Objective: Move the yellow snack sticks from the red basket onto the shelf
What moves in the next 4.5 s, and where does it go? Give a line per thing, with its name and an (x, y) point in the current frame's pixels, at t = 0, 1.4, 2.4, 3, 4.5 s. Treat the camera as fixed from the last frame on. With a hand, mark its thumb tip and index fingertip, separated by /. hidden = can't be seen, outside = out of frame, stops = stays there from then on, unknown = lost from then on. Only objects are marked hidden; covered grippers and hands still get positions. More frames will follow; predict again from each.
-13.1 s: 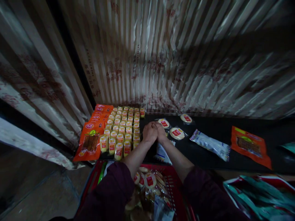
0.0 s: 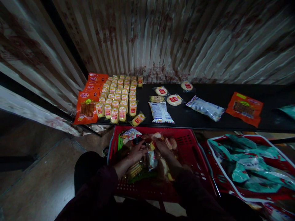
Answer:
yellow snack stick pack: (151, 146) (144, 140) (143, 138) (145, 138) (147, 137)
left hand: (148, 150)/(146, 142) (143, 144)/(142, 139) unknown
right hand: (154, 136)/(153, 140) (147, 140)/(147, 135) (146, 142)/(144, 136) stops

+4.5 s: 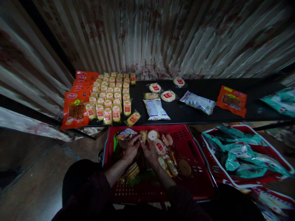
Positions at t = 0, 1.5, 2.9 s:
yellow snack stick pack: (143, 136) (143, 136) (147, 129)
left hand: (140, 142)/(141, 135) (139, 145)/(142, 136) (145, 136)/(145, 130)
right hand: (141, 141)/(141, 137) (144, 140)/(143, 136) (150, 136)/(150, 129)

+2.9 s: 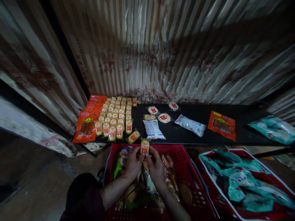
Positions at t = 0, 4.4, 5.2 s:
yellow snack stick pack: (145, 147) (135, 106) (135, 106)
left hand: (143, 153)/(144, 148) (142, 111)/(144, 111) (131, 142)/(133, 135)
right hand: (147, 153)/(147, 147) (142, 113)/(138, 112) (137, 137)/(133, 132)

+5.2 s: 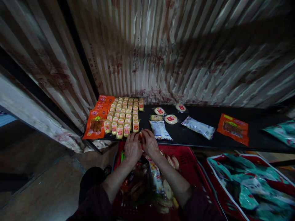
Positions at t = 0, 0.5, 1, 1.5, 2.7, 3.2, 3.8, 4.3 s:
yellow snack stick pack: (140, 134) (140, 134) (141, 133) (137, 128) (136, 124) (134, 122) (134, 123) (134, 130)
left hand: (137, 141)/(139, 134) (135, 143)/(138, 139) (134, 145)/(139, 140) (132, 141)/(135, 133) (133, 139)/(136, 131) (133, 137)/(136, 128) (132, 138)/(135, 128) (139, 149)/(143, 140)
right hand: (144, 136)/(140, 131) (142, 138)/(142, 130) (143, 136)/(149, 129) (139, 132)/(143, 123) (138, 124)/(139, 120) (136, 122)/(137, 118) (138, 122)/(139, 119) (143, 139)/(140, 134)

